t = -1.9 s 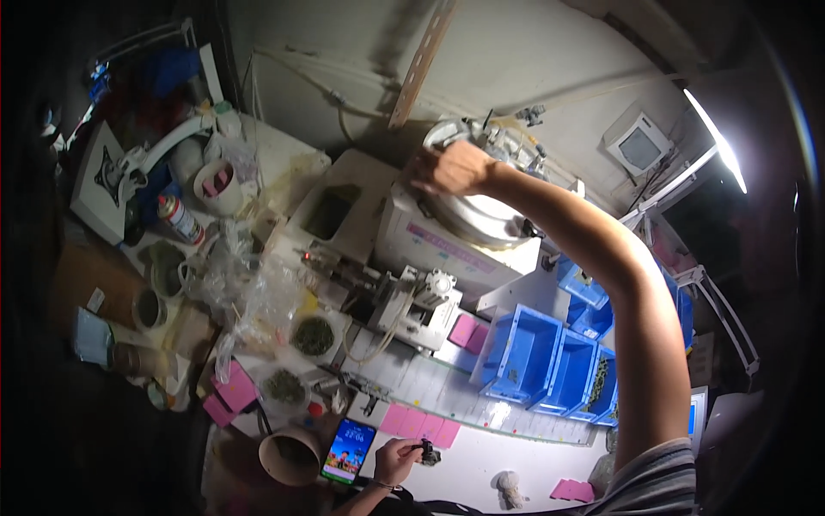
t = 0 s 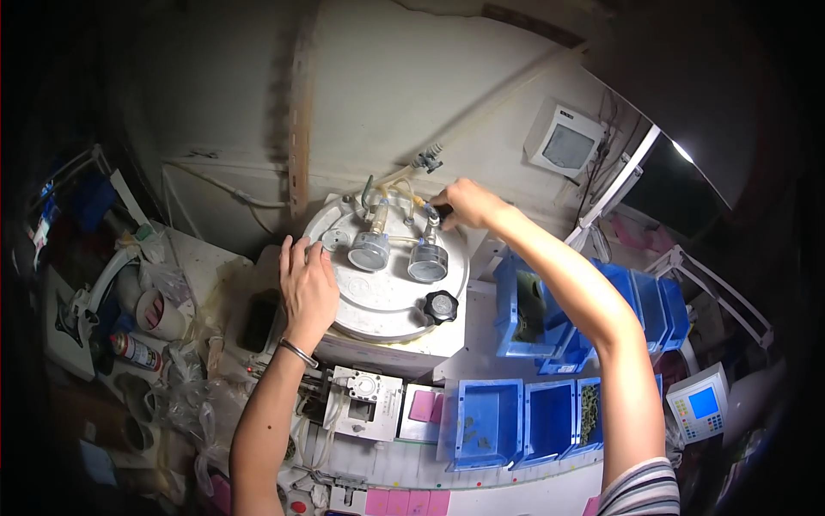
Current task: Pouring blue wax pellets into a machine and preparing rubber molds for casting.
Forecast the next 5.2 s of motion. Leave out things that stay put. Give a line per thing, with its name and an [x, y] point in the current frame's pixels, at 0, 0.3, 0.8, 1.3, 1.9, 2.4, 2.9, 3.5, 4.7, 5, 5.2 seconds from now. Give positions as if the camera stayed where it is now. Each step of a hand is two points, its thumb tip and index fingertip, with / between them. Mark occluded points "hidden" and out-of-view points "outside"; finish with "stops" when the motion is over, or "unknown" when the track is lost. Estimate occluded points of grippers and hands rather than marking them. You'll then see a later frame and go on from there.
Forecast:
black star knob: hidden hidden outside outside outside outside outside [353, 456] [354, 190] [350, 187] [347, 189]
left hand: [326, 257]/[318, 247] [326, 258]/[320, 247] [323, 259]/[318, 249] [312, 250]/[310, 242] [317, 256]/[313, 247] [316, 252]/[314, 247] outside/[429, 515] [363, 462]/[369, 450] [341, 259]/[318, 239] stops
right hand: [447, 219]/[439, 206] [450, 183]/[475, 200] [448, 185]/[458, 181] [443, 226]/[431, 209] [434, 213]/[440, 207] [441, 223]/[437, 208] [444, 269]/[450, 256] [392, 471]/[346, 460] [369, 192]/[350, 185] [364, 195]/[344, 183] [360, 197]/[343, 185]

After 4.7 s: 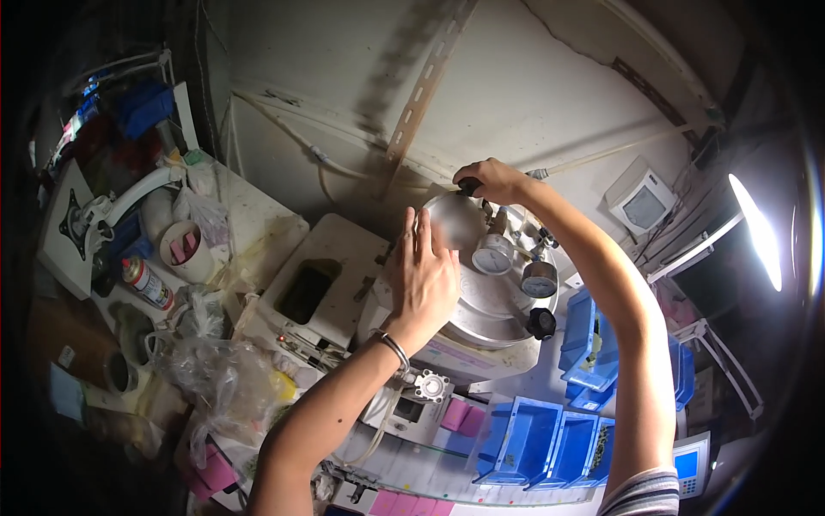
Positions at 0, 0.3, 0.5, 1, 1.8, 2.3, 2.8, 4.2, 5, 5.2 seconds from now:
right hand: [478, 191]/[460, 179] [473, 193]/[456, 175] [469, 194]/[454, 176] [457, 176]/[483, 172] [467, 209]/[468, 180] [461, 184]/[476, 167] [454, 179]/[466, 157] [454, 205]/[476, 188] [457, 201]/[461, 183] [456, 195]/[460, 185]

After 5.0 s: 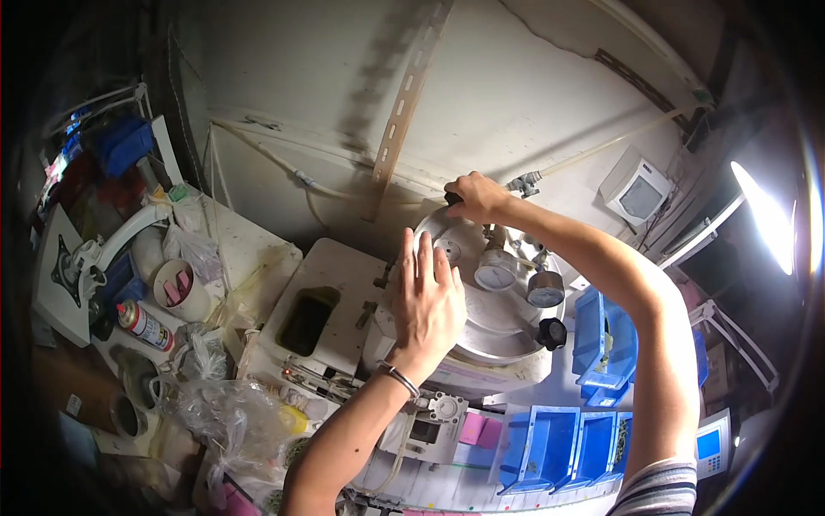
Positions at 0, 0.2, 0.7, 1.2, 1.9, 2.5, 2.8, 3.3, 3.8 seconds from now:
left hand: [453, 271]/[438, 251] [450, 268]/[435, 249] [449, 265]/[436, 248] [446, 268]/[431, 252] [414, 275]/[402, 242] [476, 500]/[462, 486] outside/[451, 509] outside outside
right hand: [450, 214]/[452, 195] [448, 208]/[451, 197] [444, 191]/[448, 185] [485, 169]/[479, 178] [643, 478]/[638, 478] [670, 451]/[672, 446] [670, 451]/[672, 446] [655, 470]/[653, 462] [573, 508]/[561, 507]

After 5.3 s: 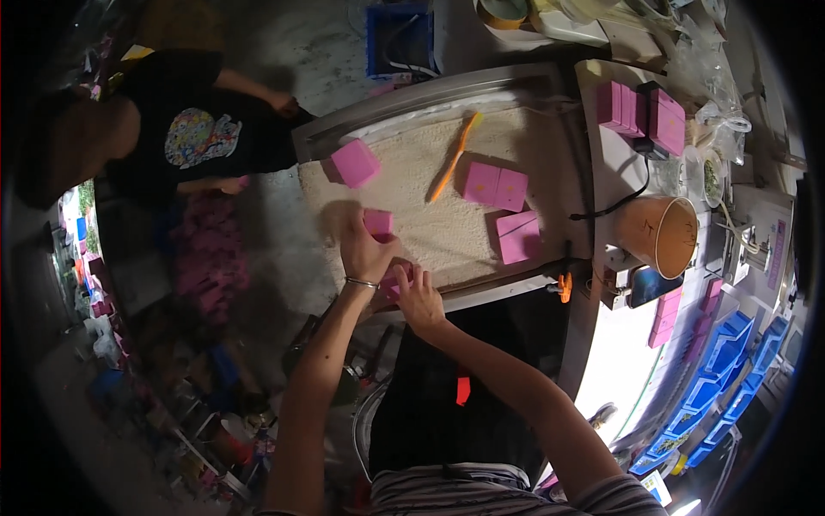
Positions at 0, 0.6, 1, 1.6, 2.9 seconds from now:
stack of pink rubber molds: [355, 163] [352, 153] [350, 158] [352, 172] [632, 362]
pink rubber mold: [378, 224] [380, 284] [375, 290] [457, 302] [626, 367]
pink rubber mold: [393, 283] [387, 299] [382, 302] [461, 323] [623, 391]
left hand: [388, 233]/[364, 208] [375, 157]/[331, 147] [358, 151]/[338, 146] [361, 192]/[360, 151] [617, 370]/[647, 339]
right hand: [397, 291]/[399, 263] [396, 292]/[395, 270] [387, 293]/[389, 274] [473, 315]/[473, 296] [603, 392]/[636, 383]

